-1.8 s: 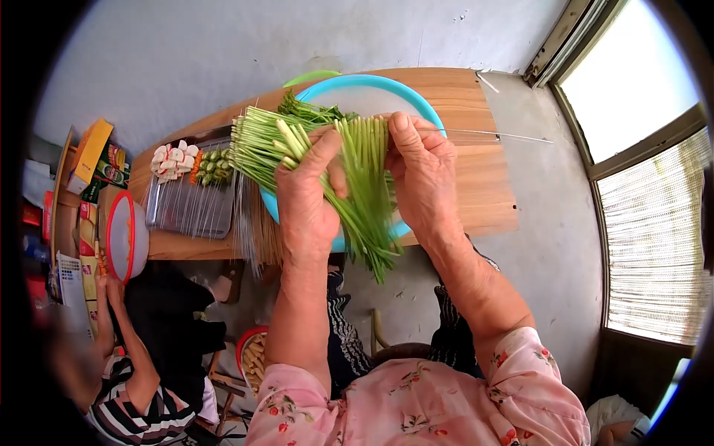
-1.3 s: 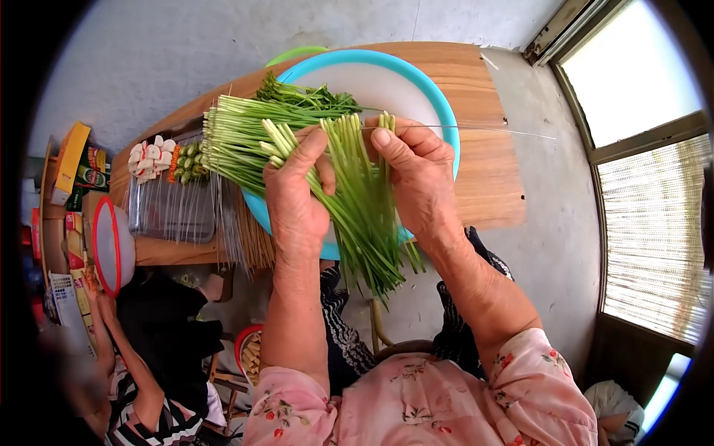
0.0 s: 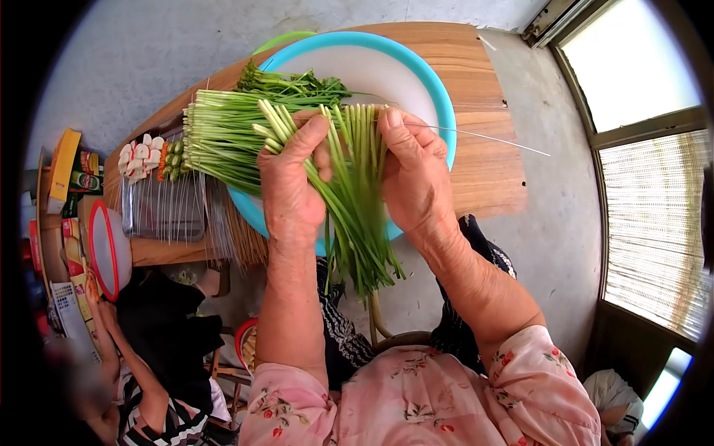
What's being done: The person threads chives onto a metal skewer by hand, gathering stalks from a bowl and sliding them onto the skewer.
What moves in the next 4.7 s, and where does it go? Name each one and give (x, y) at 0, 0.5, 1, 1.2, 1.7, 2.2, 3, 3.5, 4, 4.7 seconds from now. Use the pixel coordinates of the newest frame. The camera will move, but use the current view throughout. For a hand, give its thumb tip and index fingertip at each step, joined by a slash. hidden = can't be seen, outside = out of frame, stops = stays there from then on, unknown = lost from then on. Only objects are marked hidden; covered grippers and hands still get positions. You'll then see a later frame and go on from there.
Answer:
thin metal skewer: (451, 129) (452, 130) (466, 131) (470, 136) (472, 140) (478, 142) (472, 145) (477, 149) (475, 143) (478, 142)
bunch of green chives: (355, 192) (359, 196) (365, 190) (366, 191) (368, 194) (374, 192) stops
left hand: (318, 118)/(322, 115) (331, 125)/(331, 116) (316, 117)/(318, 111) (322, 120)/(320, 112) (330, 121)/(325, 112) (337, 119)/(341, 112) (327, 117)/(331, 113) (344, 120)/(346, 112) (325, 110)/(330, 105) (334, 117)/(326, 103)
right hand: (399, 104)/(364, 114) (382, 110)/(362, 118) (395, 107)/(380, 106) (394, 111)/(380, 104) (388, 117)/(376, 104) (396, 114)/(386, 106) (393, 118)/(383, 106) (394, 119)/(387, 111) (406, 112)/(392, 105) (403, 114)/(393, 105)

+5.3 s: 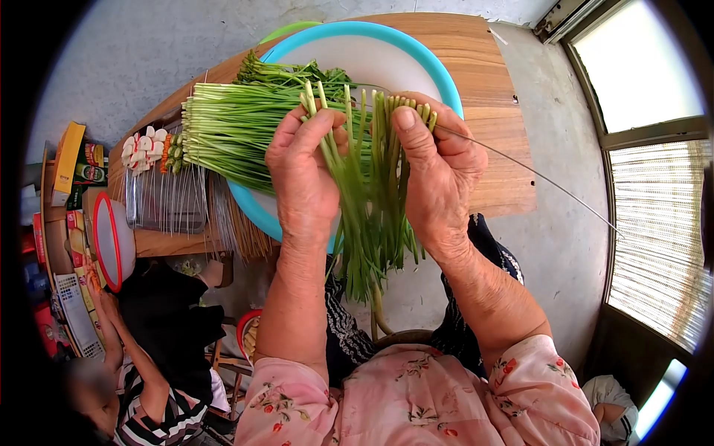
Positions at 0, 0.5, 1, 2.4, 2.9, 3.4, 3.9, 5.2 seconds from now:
thin metal skewer: (486, 147) (490, 141) (488, 131) (487, 125) (488, 130) (492, 137) (488, 124) (489, 129)
bunch of green chives: (374, 190) (379, 189) (380, 186) (381, 188) (381, 188) (383, 192) (389, 184) (382, 188)
left hand: (326, 113)/(323, 104) (327, 112)/(333, 106) (343, 113)/(348, 105) (334, 111)/(343, 94) (334, 111)/(335, 105) (350, 119)/(348, 109) (359, 124)/(365, 113) (331, 106)/(344, 103)
right hand: (403, 111)/(397, 98) (411, 108)/(395, 98) (418, 99)/(405, 96) (424, 99)/(407, 98) (411, 106)/(401, 99) (410, 109)/(401, 100) (441, 95)/(420, 94) (418, 103)/(407, 100)

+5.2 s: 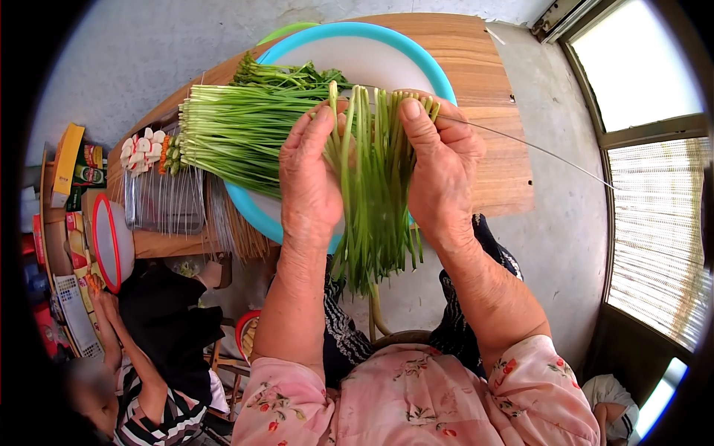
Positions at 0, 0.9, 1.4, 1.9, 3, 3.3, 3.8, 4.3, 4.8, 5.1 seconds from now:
thin metal skewer: (482, 127) (479, 129) (474, 127) (464, 123) (456, 121) (457, 121) (452, 122) (457, 125) (459, 126) (465, 125)
left hand: (324, 106)/(338, 103) (321, 110)/(325, 105) (326, 113)/(330, 106) (328, 114)/(338, 106) (326, 122)/(329, 111) (321, 115)/(326, 107) (327, 117)/(325, 113) (326, 118)/(320, 115) (327, 120)/(323, 113) (335, 120)/(335, 111)
right hand: (410, 102)/(399, 100) (404, 106)/(396, 100) (400, 108)/(393, 102) (406, 102)/(392, 101) (418, 99)/(396, 105) (408, 99)/(390, 103) (399, 100)/(384, 106) stops

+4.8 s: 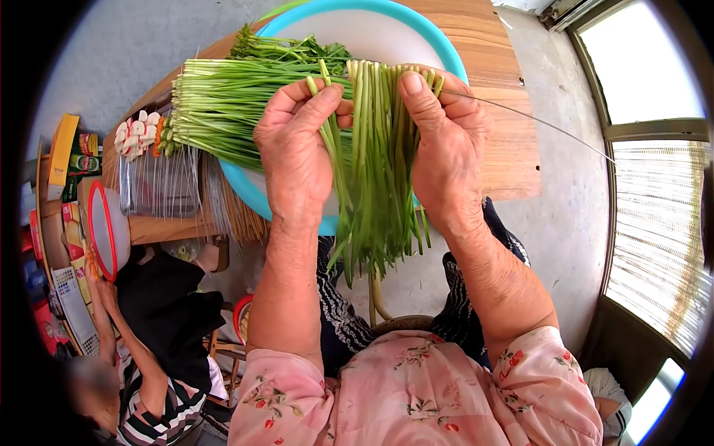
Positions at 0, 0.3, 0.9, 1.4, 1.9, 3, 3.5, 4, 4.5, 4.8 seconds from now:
thin metal skewer: (482, 100) (486, 100) (490, 95) (483, 97) (484, 99) (496, 95) (483, 94) (485, 96) (481, 99) (475, 90)
bunch of green chives: (379, 165) (379, 166) (388, 159) (381, 164) (382, 164) (392, 154) (380, 165) stops
left hand: (333, 89)/(328, 83) (341, 91)/(342, 81) (329, 89)/(342, 84) (326, 84)/(336, 78) (329, 83)/(341, 77) (361, 122)/(358, 95) (321, 82)/(326, 72) (327, 87)/(329, 76) (334, 90)/(332, 80) (337, 83)/(344, 78)
right hand: (410, 73)/(395, 73) (411, 73)/(399, 72) (436, 65)/(413, 68) (412, 69)/(400, 65) (408, 72)/(400, 67) (445, 62)/(424, 62) (407, 70)/(396, 69) (409, 70)/(400, 67) (406, 73)/(398, 69) (405, 70)/(391, 68)

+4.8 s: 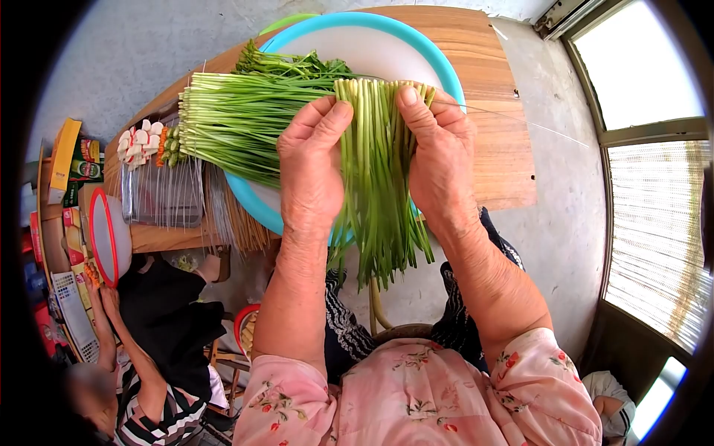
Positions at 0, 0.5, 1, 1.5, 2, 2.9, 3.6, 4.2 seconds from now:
thin metal skewer: (469, 107) (458, 97) (464, 106) (464, 111) (460, 113) (461, 110) (448, 109) (420, 91)
bunch of green chives: (377, 178) (374, 175) (376, 176) (378, 180) (377, 185) (373, 182) (365, 195) (356, 201)
left hand: (341, 102)/(347, 97) (322, 99)/(331, 92) (333, 102)/(341, 96) (338, 103)/(345, 97) (363, 115)/(355, 93) (354, 113)/(349, 99) (325, 102)/(334, 101) (311, 103)/(325, 106)
right hand: (403, 90)/(391, 88) (411, 94)/(399, 91) (395, 103)/(396, 96) (395, 102)/(396, 95) (387, 110)/(389, 99) (417, 90)/(393, 89) (439, 89)/(401, 87) (426, 84)/(394, 83)

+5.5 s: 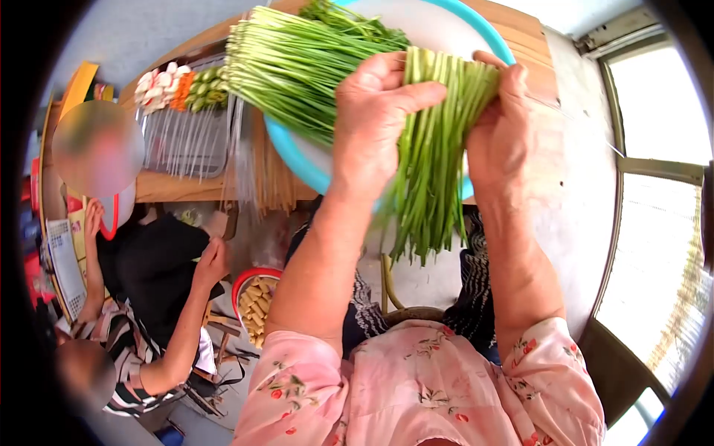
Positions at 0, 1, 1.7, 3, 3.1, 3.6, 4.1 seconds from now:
thin metal skewer: (524, 91) (554, 134) (543, 254) hidden (675, 124) (302, 72) (274, 76)
bunch of green chives: (435, 145) (450, 165) (493, 237) (632, 232) (592, 92) (354, 45) (346, 71)
left hand: (443, 90)/(434, 59) (449, 100)/(458, 87) (518, 210)/(523, 196) (257, 157)/(228, 142) (259, 156)/(234, 141) (249, 166)/(253, 141) (255, 161)/(250, 140)
right hand: (527, 72)/(478, 60) (560, 104)/(511, 87) (579, 317)/(571, 296) (620, 347)/(611, 324) (599, 275)/(581, 248) (314, 119)/(319, 124) (281, 145)/(290, 143)

